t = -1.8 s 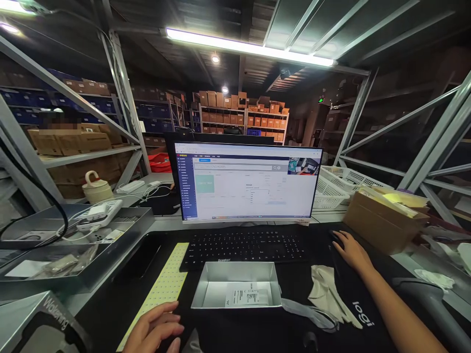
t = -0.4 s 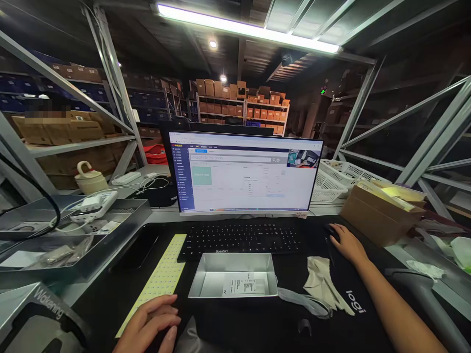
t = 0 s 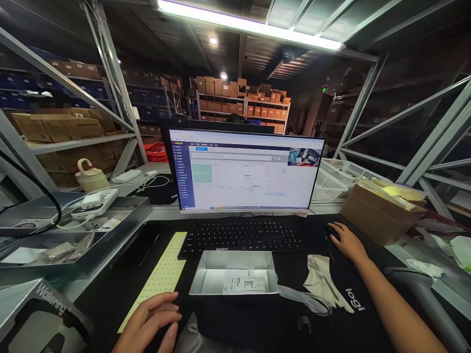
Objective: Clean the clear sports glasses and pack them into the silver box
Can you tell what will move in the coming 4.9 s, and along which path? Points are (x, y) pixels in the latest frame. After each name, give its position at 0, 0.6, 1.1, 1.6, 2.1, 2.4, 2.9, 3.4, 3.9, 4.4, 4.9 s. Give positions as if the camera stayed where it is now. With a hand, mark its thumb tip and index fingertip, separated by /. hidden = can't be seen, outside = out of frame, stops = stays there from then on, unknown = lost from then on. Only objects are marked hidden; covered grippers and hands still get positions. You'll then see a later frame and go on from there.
black computer mouse: (334, 232) (333, 231) (333, 231) (335, 232) (332, 231) (332, 231) (332, 232) (331, 231) (332, 233) (332, 227) (323, 230)
right hand: (332, 234)/(328, 224) (331, 233)/(329, 224) (331, 232)/(330, 224) (332, 232)/(332, 224) (330, 232)/(329, 223) (330, 232)/(328, 223) (329, 233)/(327, 224) (329, 233)/(326, 224) (330, 233)/(328, 224) (328, 223)/(329, 213) (233, 242)/(228, 229)

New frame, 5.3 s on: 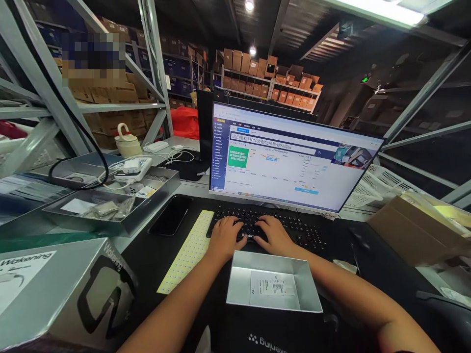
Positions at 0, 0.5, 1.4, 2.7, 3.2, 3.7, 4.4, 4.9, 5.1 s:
left hand: (243, 235)/(244, 225) (242, 231)/(242, 227) (234, 227)/(240, 225) (240, 231)/(240, 225) (239, 229)/(239, 226) (239, 229)/(239, 226) (221, 225)/(233, 223) (232, 225)/(240, 228) (233, 227)/(241, 227)
right hand: (255, 238)/(255, 225) (259, 236)/(256, 229) (259, 237)/(254, 227) (256, 232)/(249, 220) (265, 238)/(259, 227) (270, 236)/(263, 232) (270, 233)/(261, 233) (255, 234)/(249, 230) (256, 229)/(250, 223)

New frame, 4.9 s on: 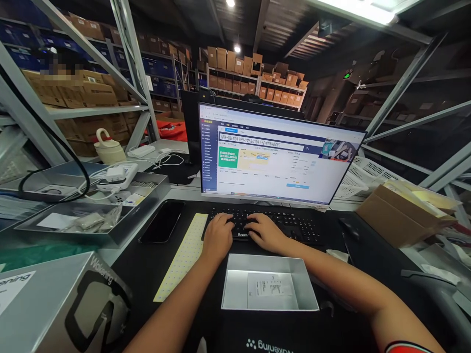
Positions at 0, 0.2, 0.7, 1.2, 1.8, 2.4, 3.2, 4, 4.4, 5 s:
left hand: (227, 227)/(236, 229) (229, 228)/(237, 228) (226, 227)/(235, 221) (235, 227)/(238, 219) (237, 231)/(240, 226) (238, 230)/(241, 225) (223, 226)/(231, 214) (213, 226)/(223, 221) (213, 224)/(221, 223) (235, 229)/(236, 222)
right hand: (251, 233)/(245, 229) (251, 228)/(246, 223) (248, 230)/(242, 219) (257, 223)/(249, 212) (257, 232)/(252, 220) (282, 231)/(269, 228) (267, 231)/(257, 224) (255, 227)/(248, 223) (259, 222)/(251, 220) (256, 225)/(250, 226)

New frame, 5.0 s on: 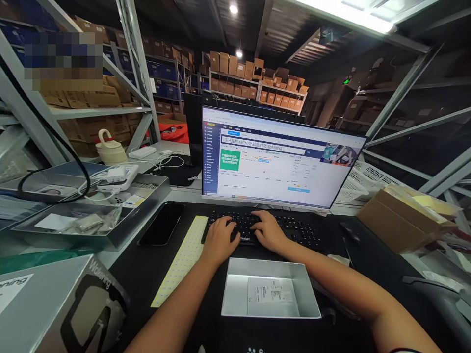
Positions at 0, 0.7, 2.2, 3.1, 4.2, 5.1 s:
left hand: (236, 232)/(237, 225) (237, 235)/(239, 227) (237, 233)/(239, 228) (215, 230)/(226, 231) (233, 232)/(237, 228) (236, 234)/(238, 229)
right hand: (257, 228)/(251, 230) (255, 233)/(248, 220) (256, 237)/(249, 221) (254, 232)/(248, 228) (257, 236)/(252, 222) (250, 235)/(245, 230)

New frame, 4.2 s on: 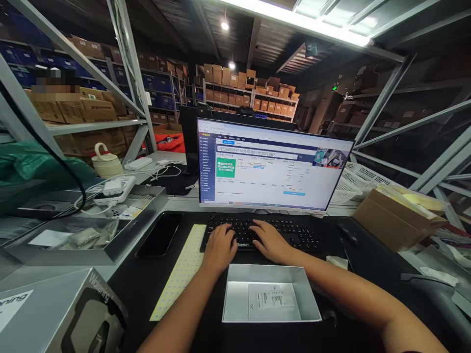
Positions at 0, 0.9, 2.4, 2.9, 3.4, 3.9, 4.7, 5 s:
left hand: (232, 239)/(235, 235) (235, 240)/(237, 235) (231, 237)/(236, 231) (232, 238)/(235, 236) (232, 238)/(235, 238) (234, 240)/(236, 235) (235, 240)/(238, 236) (220, 237)/(228, 233)
right hand: (255, 241)/(250, 228) (249, 241)/(243, 236) (290, 229)/(278, 218) (279, 231)/(272, 225) (260, 243)/(254, 232) (259, 243)/(254, 231) (273, 238)/(259, 235) (271, 237)/(256, 233)

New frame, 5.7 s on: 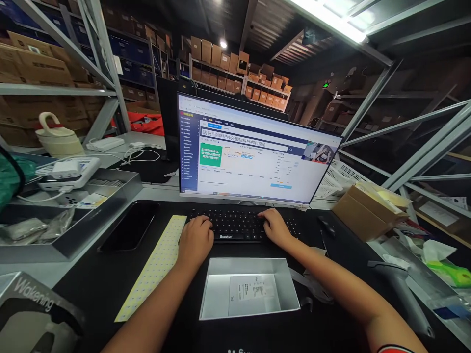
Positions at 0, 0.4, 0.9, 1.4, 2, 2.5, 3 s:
left hand: (207, 229)/(213, 229) (195, 231)/(208, 220) (190, 231)/(203, 232) (207, 228)/(213, 226) (211, 230)/(217, 226) (206, 232)/(214, 225) (205, 229)/(213, 225)
right hand: (267, 223)/(257, 217) (234, 236)/(227, 224) (241, 226)/(230, 227) (248, 225)/(236, 220) (237, 234)/(233, 219) (239, 238)/(234, 227) (233, 232)/(225, 226)

